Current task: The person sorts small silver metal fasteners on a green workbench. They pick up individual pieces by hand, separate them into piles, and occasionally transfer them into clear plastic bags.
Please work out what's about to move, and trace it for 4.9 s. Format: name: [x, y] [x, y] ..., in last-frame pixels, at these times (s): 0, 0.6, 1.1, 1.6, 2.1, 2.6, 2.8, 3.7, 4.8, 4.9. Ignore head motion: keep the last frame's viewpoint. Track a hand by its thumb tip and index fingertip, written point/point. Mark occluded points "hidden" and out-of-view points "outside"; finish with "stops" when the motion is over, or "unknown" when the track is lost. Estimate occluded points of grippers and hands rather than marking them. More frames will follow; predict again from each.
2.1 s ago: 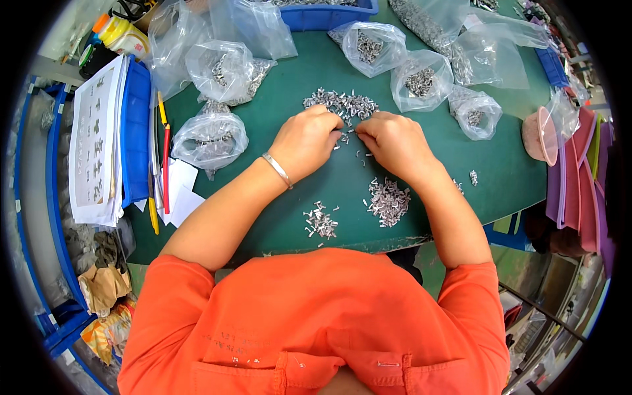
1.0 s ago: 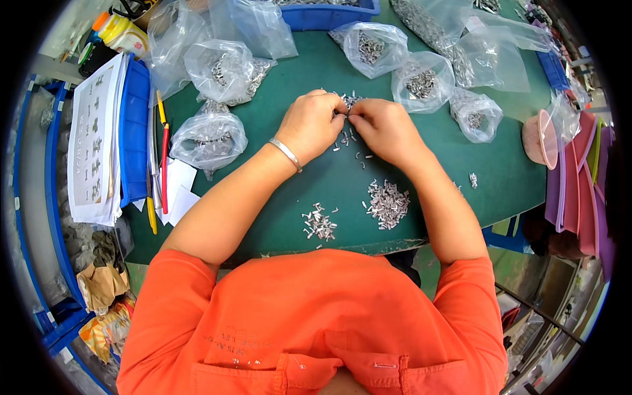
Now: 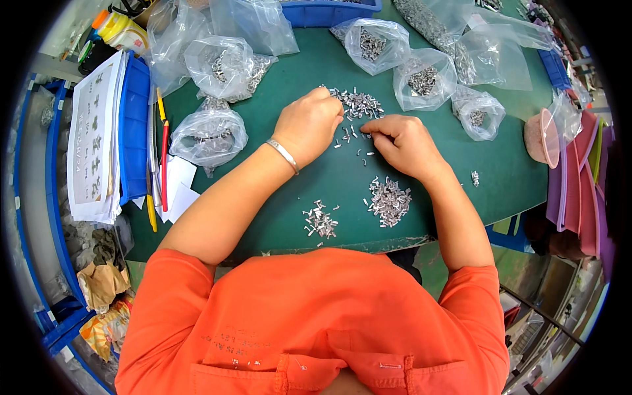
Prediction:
handful of small silver fasteners: hidden [318, 124] [339, 107] [334, 105] [317, 9] [325, 0] hidden hidden hidden hidden
left hand: [338, 116]/[336, 114] [334, 102]/[335, 105] [348, 114]/[350, 111] [345, 109]/[342, 109] outside outside [364, 89]/[357, 85] [341, 106]/[343, 105] [304, 119]/[306, 109] [303, 121]/[304, 110]
right hand: [377, 131]/[366, 122] [367, 122]/[363, 115] [391, 111]/[381, 113] [367, 117]/[365, 118] [366, 125]/[361, 119] [388, 115]/[387, 110] [395, 112]/[392, 109] [406, 105]/[402, 106] [340, 122]/[324, 109] [340, 121]/[325, 109]

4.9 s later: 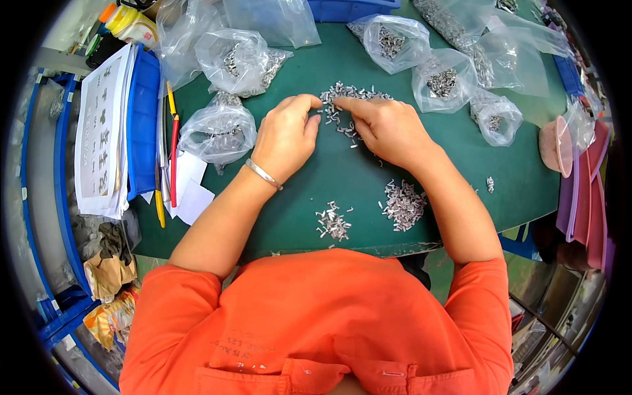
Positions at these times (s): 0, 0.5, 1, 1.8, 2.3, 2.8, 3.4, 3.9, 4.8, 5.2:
left hand: [317, 119]/[319, 108] [320, 115]/[314, 110] [302, 95]/[306, 90] [322, 106]/[318, 104] [286, 83]/[293, 82] [311, 100]/[309, 91] [306, 83]/[309, 81] [323, 107]/[318, 100] [315, 104]/[312, 102] [302, 101]/[306, 97]
right hand: [356, 120]/[340, 107] [347, 120]/[346, 119] [332, 120]/[337, 115] [344, 111]/[342, 108] [340, 92]/[342, 91] outside [338, 122]/[341, 120] [347, 93]/[335, 90] [326, 106]/[328, 108] [328, 106]/[329, 107]

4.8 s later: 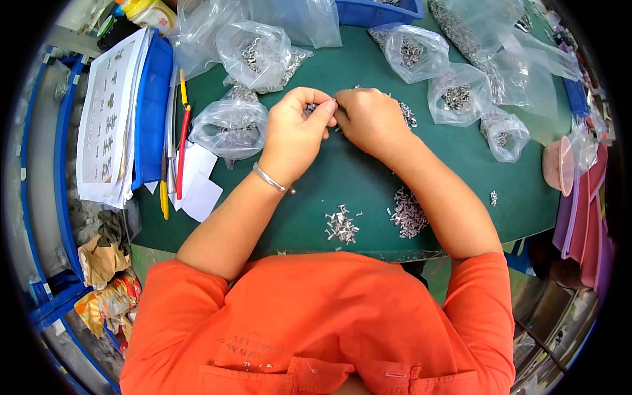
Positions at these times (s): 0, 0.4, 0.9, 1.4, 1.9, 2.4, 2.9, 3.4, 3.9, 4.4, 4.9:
left hand: [332, 106]/[328, 104] [320, 103]/[323, 98] [322, 105]/[323, 95] [339, 116]/[339, 108] [341, 138]/[347, 129] [350, 121]/[358, 109] [351, 123]/[357, 116] [360, 122]/[362, 117] [361, 111]/[357, 109] [363, 103]/[360, 102] [367, 122]/[364, 116]
right hand: [341, 109]/[342, 110] [343, 109]/[344, 110] [344, 116]/[347, 116] [415, 97]/[408, 93] [383, 145]/[369, 131] [390, 130]/[376, 114] [387, 125]/[378, 116] [383, 123]/[383, 118] [385, 127]/[387, 124] [404, 104]/[401, 104] [397, 122]/[388, 116]

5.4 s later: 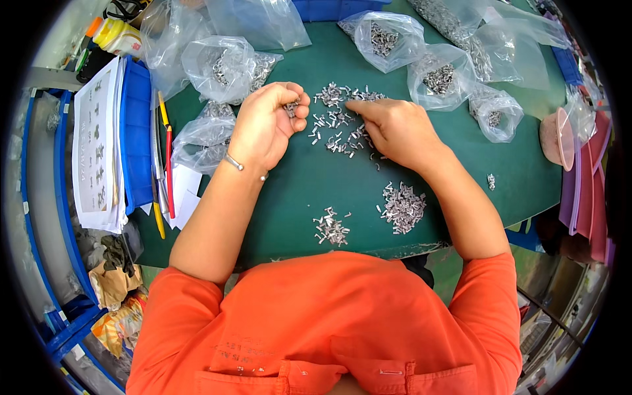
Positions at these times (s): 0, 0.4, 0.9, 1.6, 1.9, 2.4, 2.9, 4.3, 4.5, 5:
left hand: [297, 88]/[302, 85] [335, 115]/[332, 111] [337, 119]/[337, 116] [334, 119]/[334, 116] [334, 119]/[333, 117] [333, 119]/[332, 115] [334, 108]/[329, 104] [316, 114]/[317, 108] [322, 112]/[322, 108] [309, 117]/[311, 113]
right hand: [367, 120]/[351, 106] [363, 121]/[360, 116] [356, 101]/[354, 99] [357, 89]/[356, 87] [359, 95]/[357, 93] [362, 106]/[358, 102] [359, 111]/[359, 107] [361, 112]/[351, 104] [354, 110]/[347, 104] [338, 120]/[338, 118]

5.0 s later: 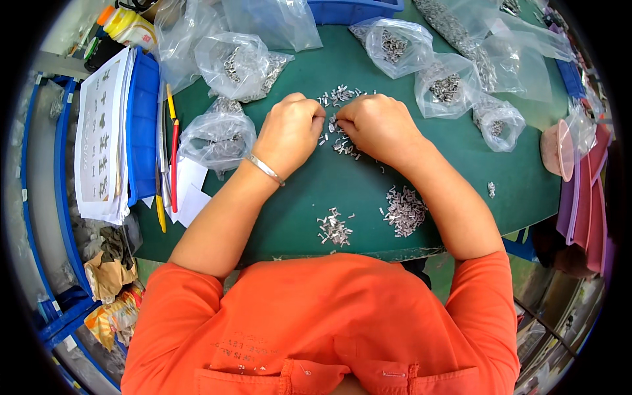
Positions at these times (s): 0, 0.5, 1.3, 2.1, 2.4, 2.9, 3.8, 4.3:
left hand: [317, 118]/[320, 114] [328, 99]/[328, 98] [323, 80]/[324, 84] [331, 89]/[327, 88] [332, 90]/[328, 88] [327, 86]/[322, 88] [316, 95]/[317, 96] [317, 96]/[312, 96]
right hand: [345, 122]/[346, 121] [383, 96]/[378, 97] [355, 90]/[347, 87] [356, 105]/[352, 102] [349, 108]/[349, 105] [370, 93]/[364, 99] [375, 77]/[367, 76] [346, 104]/[342, 96]

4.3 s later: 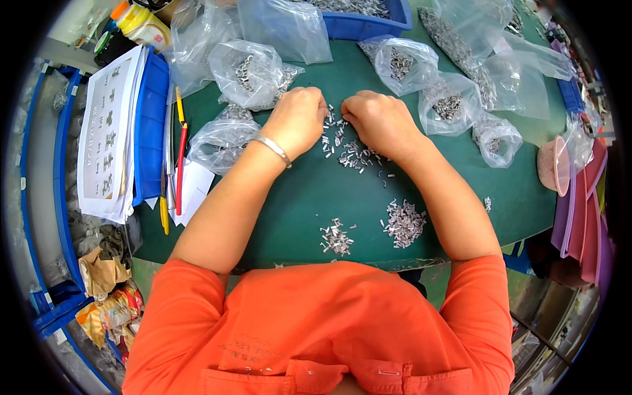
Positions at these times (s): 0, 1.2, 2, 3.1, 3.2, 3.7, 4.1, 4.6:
handful of small silver fasteners: hidden hidden [312, 108] hidden hidden hidden hidden [335, 100]
left hand: [324, 109]/[319, 108] [326, 115]/[324, 109] [326, 88]/[327, 87] [328, 107]/[324, 105] [330, 106]/[327, 104] [343, 105]/[340, 103] [341, 103]/[342, 101] [350, 103]/[346, 105]
right hand: [352, 118]/[347, 110] [352, 109]/[351, 106] [364, 104]/[363, 107] [364, 90]/[361, 94] [376, 84]/[371, 88] [384, 117]/[373, 114] [368, 118]/[364, 114] [382, 108]/[376, 106]

